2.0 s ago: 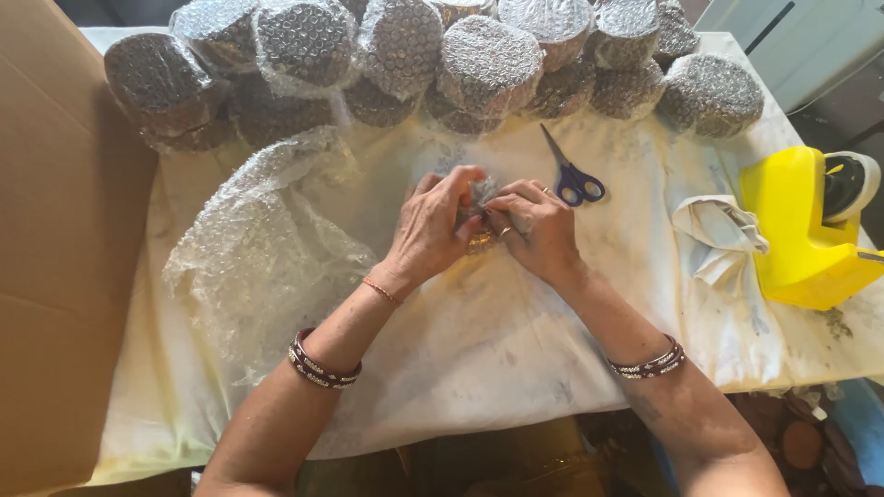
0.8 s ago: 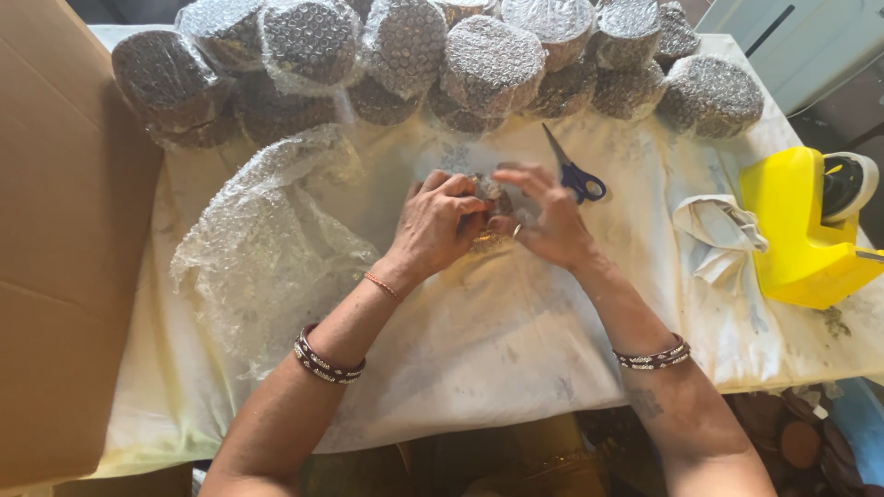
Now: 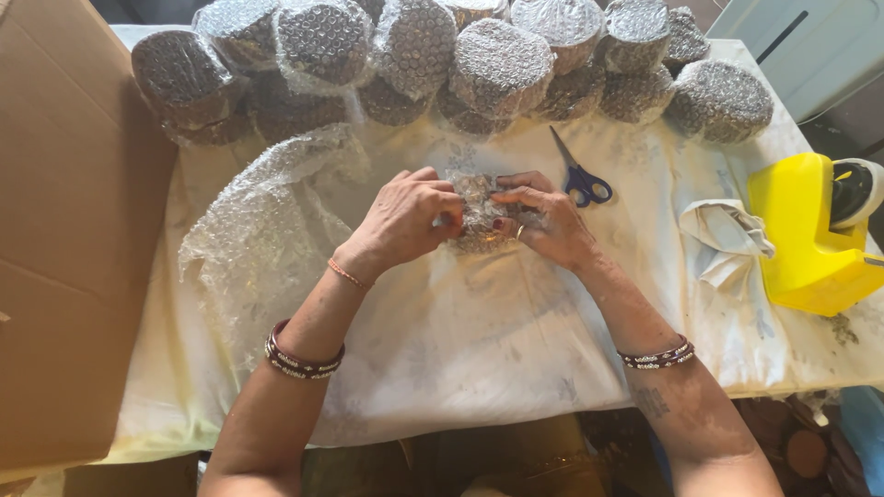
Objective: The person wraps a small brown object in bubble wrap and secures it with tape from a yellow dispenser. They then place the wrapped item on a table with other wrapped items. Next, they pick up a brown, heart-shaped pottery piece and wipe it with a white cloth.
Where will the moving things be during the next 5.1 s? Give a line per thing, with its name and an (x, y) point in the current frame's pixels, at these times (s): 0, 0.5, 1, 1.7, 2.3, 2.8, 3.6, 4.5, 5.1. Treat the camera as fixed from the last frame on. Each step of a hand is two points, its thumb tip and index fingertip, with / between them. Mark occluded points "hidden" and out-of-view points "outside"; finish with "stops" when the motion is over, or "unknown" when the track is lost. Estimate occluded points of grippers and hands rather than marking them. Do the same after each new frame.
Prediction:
strip of clear tape: hidden hidden hidden hidden hidden hidden hidden (861, 226) outside
left hand: (455, 235)/(447, 231) (479, 207)/(482, 202) (486, 214)/(482, 206) (479, 221)/(485, 219) (483, 222)/(497, 200) (484, 222)/(498, 203) (482, 237)/(490, 223) (487, 246)/(491, 222) (488, 245)/(491, 222)
right hand: (499, 227)/(494, 197) (497, 230)/(495, 197) (500, 227)/(497, 195) (511, 208)/(508, 200) (485, 229)/(493, 216) (489, 240)/(497, 211) (610, 285)/(616, 262) (868, 226)/(858, 236) outside/(882, 292)

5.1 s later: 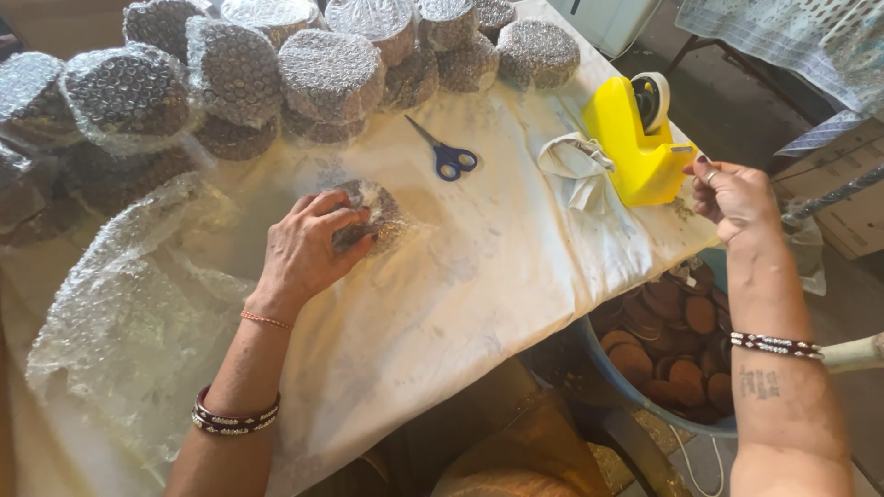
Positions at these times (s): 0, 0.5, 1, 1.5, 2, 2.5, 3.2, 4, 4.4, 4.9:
strip of clear tape: (687, 156) (691, 162) (697, 156) (696, 186) (431, 196) (366, 189) (383, 200) hidden hidden hidden
left hand: (368, 239)/(364, 217) (369, 240)/(361, 218) (374, 238)/(362, 220) (381, 234)/(369, 216) (378, 235)/(367, 216) (379, 240)/(371, 218) (380, 237)/(368, 215) (382, 236)/(357, 200) (382, 237)/(370, 211) (384, 238)/(370, 212)
right hand: (697, 162)/(690, 170) (690, 164)/(692, 172) (698, 165)/(705, 173) (704, 181)/(704, 185) (438, 193)/(436, 200) (368, 188)/(382, 207) (387, 203)/(411, 222) (402, 223)/(425, 230) (408, 229)/(434, 225) (388, 222)/(420, 224)

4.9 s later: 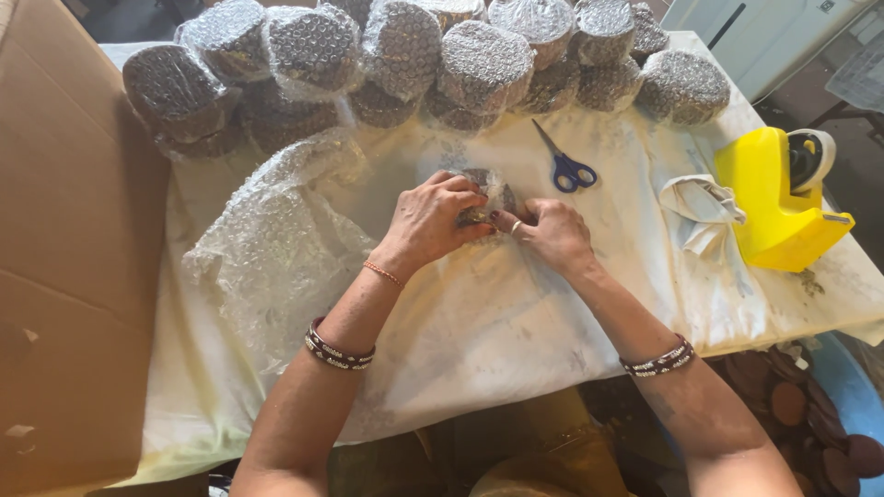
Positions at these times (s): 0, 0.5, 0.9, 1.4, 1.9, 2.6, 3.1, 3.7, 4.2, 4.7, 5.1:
small brown object in bubble wrap: (485, 202) (487, 207) (483, 197) (460, 178) (473, 182) (477, 195) (475, 193) (476, 198) (472, 189) (474, 183) (476, 183)
left hand: (490, 233)/(482, 205) (493, 250)/(478, 196) (479, 235)/(471, 189) (445, 200)/(441, 163) (467, 211)/(467, 159) (479, 198)/(476, 173) (469, 186)/(468, 175) (471, 192)/(474, 177) (480, 191)/(471, 169) (473, 192)/(480, 171) (475, 191)/(476, 175)
right hand: (494, 219)/(521, 229) (543, 151)/(540, 169) (530, 158)/(522, 175) (499, 185)/(493, 159) (501, 182)/(502, 178) (489, 187)/(500, 176) (486, 188)/(489, 175) (486, 183)/(494, 181) (487, 175)/(492, 182) (489, 177)/(490, 175) (483, 183)/(490, 183)

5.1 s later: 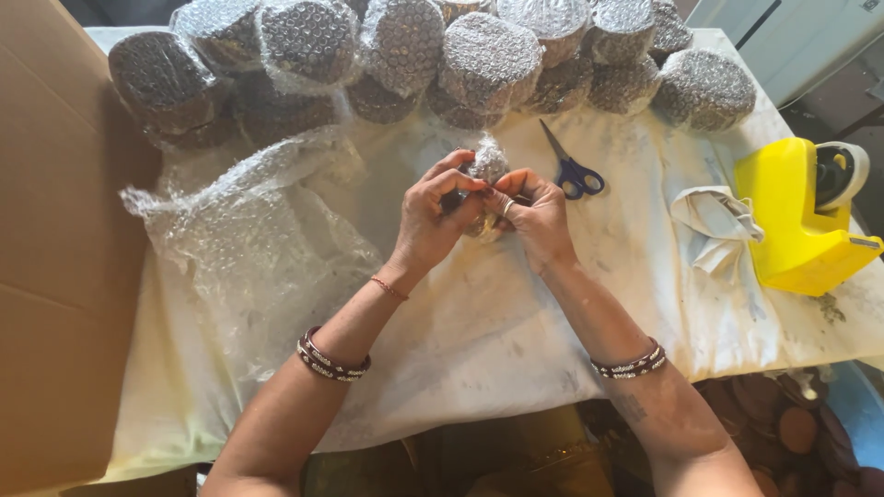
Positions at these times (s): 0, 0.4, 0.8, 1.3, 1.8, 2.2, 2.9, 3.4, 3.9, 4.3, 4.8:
small brown object in bubble wrap: (482, 189) (488, 189) (488, 184) (501, 188) (491, 186) (485, 189) (492, 188) (490, 192) (495, 196) stops
strip of clear tape: hidden hidden hidden hidden hidden hidden hidden hidden hidden (845, 201) (854, 245)
left hand: (481, 198)/(482, 182) (468, 201)/(461, 161) (471, 190)/(461, 152) (494, 203)/(481, 157) (479, 189)/(460, 163) (484, 195)/(465, 154) (486, 201)/(492, 173) stops
right hand: (490, 190)/(497, 190) (483, 199)/(507, 148) (487, 189)/(508, 159) (497, 185)/(512, 163) (496, 185)/(515, 166) (518, 175)/(527, 162) (498, 183)/(519, 163) (515, 182)/(547, 154) (872, 197)/(877, 196) (854, 205)/(852, 213) (855, 248)/(840, 262)

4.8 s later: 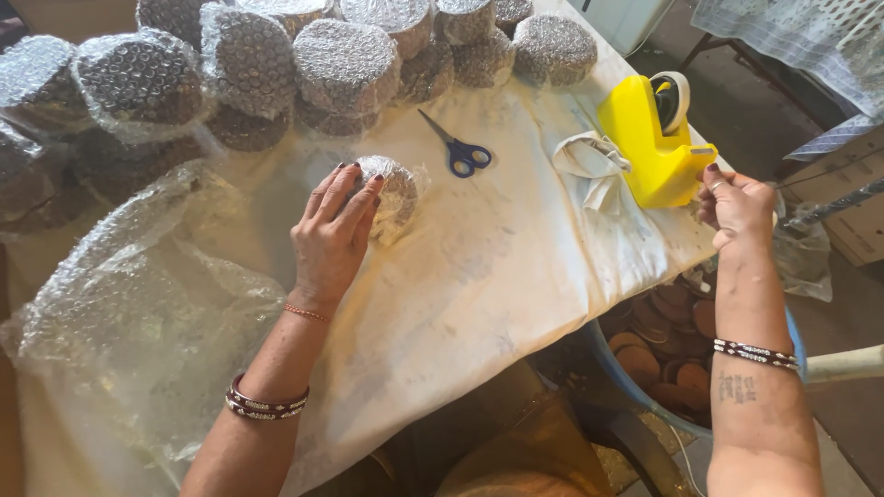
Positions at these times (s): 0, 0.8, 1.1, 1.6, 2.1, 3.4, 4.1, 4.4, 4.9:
small brown object in bubble wrap: (387, 196) (388, 199) (379, 195) (379, 193) (377, 194) (365, 174) (347, 189) stops
strip of clear tape: (707, 162) (447, 195) (382, 185) (384, 191) hidden hidden hidden hidden hidden
left hand: (374, 200)/(378, 178) (380, 207)/(381, 189) (375, 207)/(368, 185) (375, 209)/(378, 182) (367, 206)/(366, 176) (337, 205)/(298, 158) (347, 202)/(345, 185) (348, 202)/(344, 183) (344, 205)/(348, 196)
right hand: (708, 164)/(701, 178) (473, 203)/(458, 197) (387, 180)/(391, 198) (385, 189)/(394, 212) (375, 192)/(401, 221) (388, 192)/(396, 122) (369, 203)/(348, 167) (373, 189)/(359, 175) (367, 190)/(365, 171)

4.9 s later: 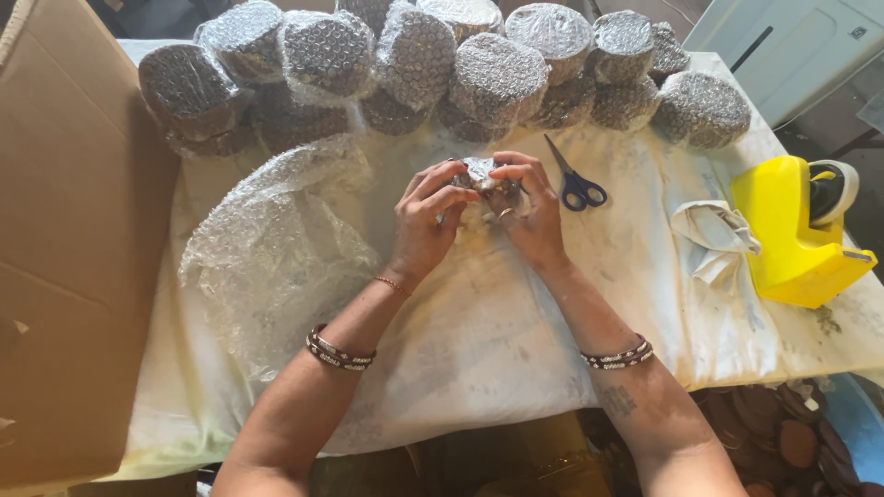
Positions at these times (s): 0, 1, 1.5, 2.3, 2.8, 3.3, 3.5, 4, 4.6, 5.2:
small brown object in bubble wrap: (478, 186) (475, 201) (468, 199) (478, 198) (475, 199) (475, 201) (478, 201) (485, 210) stops
left hand: (467, 202)/(474, 194) (468, 196)/(469, 186) (466, 193)/(449, 147) (475, 203)/(472, 172) (480, 202)/(473, 170) (477, 203)/(480, 181) stops
right hand: (490, 194)/(495, 176) (487, 200)/(481, 188) (488, 199)/(481, 188) (488, 197)/(503, 147) (485, 199)/(482, 181) (494, 202)/(493, 193) (499, 208)/(491, 192) (563, 183)/(562, 175) (870, 231)/(876, 247) (880, 242)/(874, 247)

